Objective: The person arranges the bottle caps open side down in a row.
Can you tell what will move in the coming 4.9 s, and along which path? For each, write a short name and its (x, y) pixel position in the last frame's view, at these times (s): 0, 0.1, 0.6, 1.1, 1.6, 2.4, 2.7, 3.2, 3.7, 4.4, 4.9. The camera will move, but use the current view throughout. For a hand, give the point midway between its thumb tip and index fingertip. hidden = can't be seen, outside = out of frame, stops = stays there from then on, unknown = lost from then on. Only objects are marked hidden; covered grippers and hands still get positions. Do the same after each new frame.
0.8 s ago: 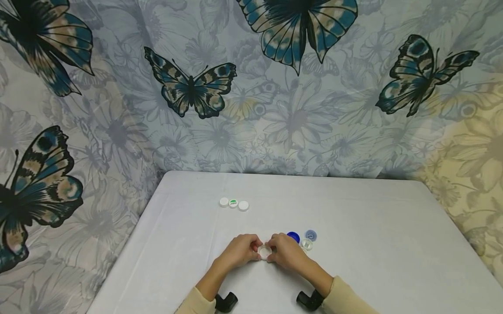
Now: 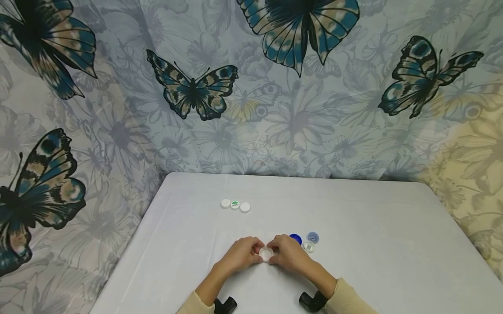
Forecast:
large plain white bottle cap: (266, 254) (267, 254) (267, 250) (269, 235) (270, 229) (270, 227) (270, 228) (270, 230) (271, 229) (268, 224) (262, 211)
left hand: (270, 256) (270, 256) (272, 253) (274, 237) (275, 229) (272, 228) (273, 229) (271, 229) (274, 232) (272, 227) (266, 214)
right hand: (274, 256) (274, 257) (276, 253) (278, 236) (280, 232) (281, 230) (281, 230) (279, 234) (280, 233) (277, 226) (270, 215)

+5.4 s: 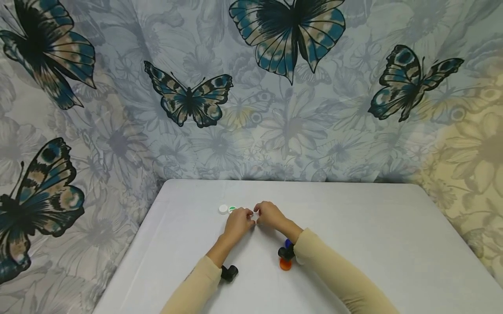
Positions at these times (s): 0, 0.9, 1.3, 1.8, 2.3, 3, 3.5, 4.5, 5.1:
dark blue bottle cap: (289, 243) (289, 243) (289, 243) (289, 243) (289, 243) (290, 244) (288, 240) (282, 230) (280, 230)
left hand: (260, 220) (257, 215) (260, 216) (277, 229) (292, 243) (295, 247) (293, 243) (288, 232) (285, 232)
right hand: (264, 218) (262, 213) (270, 204) (286, 219) (297, 242) (300, 248) (296, 245) (292, 233) (290, 234)

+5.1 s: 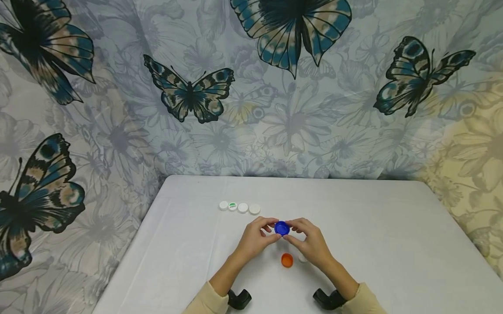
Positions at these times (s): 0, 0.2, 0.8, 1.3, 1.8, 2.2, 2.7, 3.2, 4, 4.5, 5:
dark blue bottle cap: (282, 228) (282, 229) (282, 229) (281, 229) (280, 229) (281, 229) (281, 228) (282, 230) (277, 223) (269, 206) (265, 206)
left hand: (287, 229) (287, 229) (287, 229) (286, 229) (284, 230) (284, 228) (284, 229) (284, 229) (282, 226) (274, 209) (271, 207)
right hand: (292, 232) (292, 232) (293, 234) (293, 235) (292, 234) (293, 232) (293, 232) (292, 231) (286, 226) (277, 209) (273, 208)

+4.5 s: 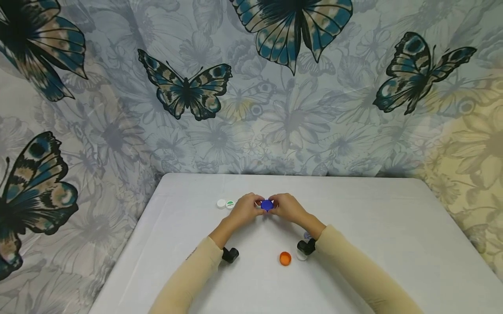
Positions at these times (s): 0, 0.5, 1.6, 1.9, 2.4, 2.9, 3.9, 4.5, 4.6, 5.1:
orange bottle cap: (285, 258) (285, 258) (285, 258) (285, 259) (286, 258) (287, 257) (286, 242) (283, 233) stops
left hand: (273, 207) (269, 205) (286, 249) (288, 256) (290, 260) (291, 261) (292, 243) (289, 235) (289, 234) (286, 230)
right hand: (275, 208) (272, 207) (291, 250) (291, 257) (294, 261) (295, 261) (294, 243) (291, 236) stops

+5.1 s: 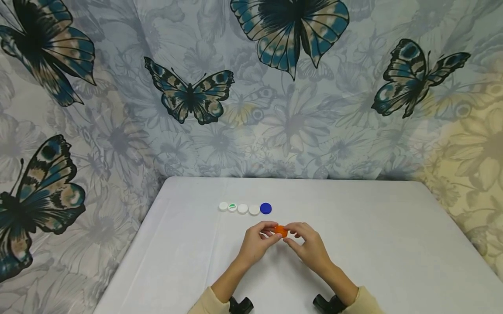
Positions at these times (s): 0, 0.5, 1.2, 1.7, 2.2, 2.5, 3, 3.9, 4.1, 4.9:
orange bottle cap: (281, 231) (281, 231) (283, 235) (284, 236) (283, 235) (283, 235) (283, 234) (282, 228) (282, 222) (278, 205)
left hand: (287, 231) (287, 231) (288, 234) (288, 234) (289, 238) (289, 236) (289, 236) (288, 230) (288, 223) (285, 207)
right hand: (291, 236) (291, 234) (294, 237) (293, 239) (293, 239) (293, 239) (292, 238) (290, 230) (290, 224) (285, 207)

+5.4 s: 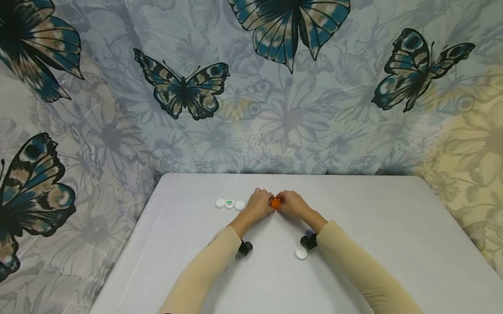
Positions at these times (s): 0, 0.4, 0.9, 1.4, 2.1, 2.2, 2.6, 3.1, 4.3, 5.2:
white bottle cap with dark green print: (301, 253) (301, 253) (301, 253) (300, 254) (299, 255) (298, 255) (296, 248) (290, 239) (288, 234) (287, 236)
left hand: (282, 205) (289, 210) (302, 247) (305, 257) (304, 259) (304, 258) (302, 251) (297, 241) (293, 235) (293, 239)
right hand: (284, 205) (293, 207) (312, 246) (311, 261) (307, 262) (307, 261) (305, 252) (300, 243) (298, 237) (296, 239)

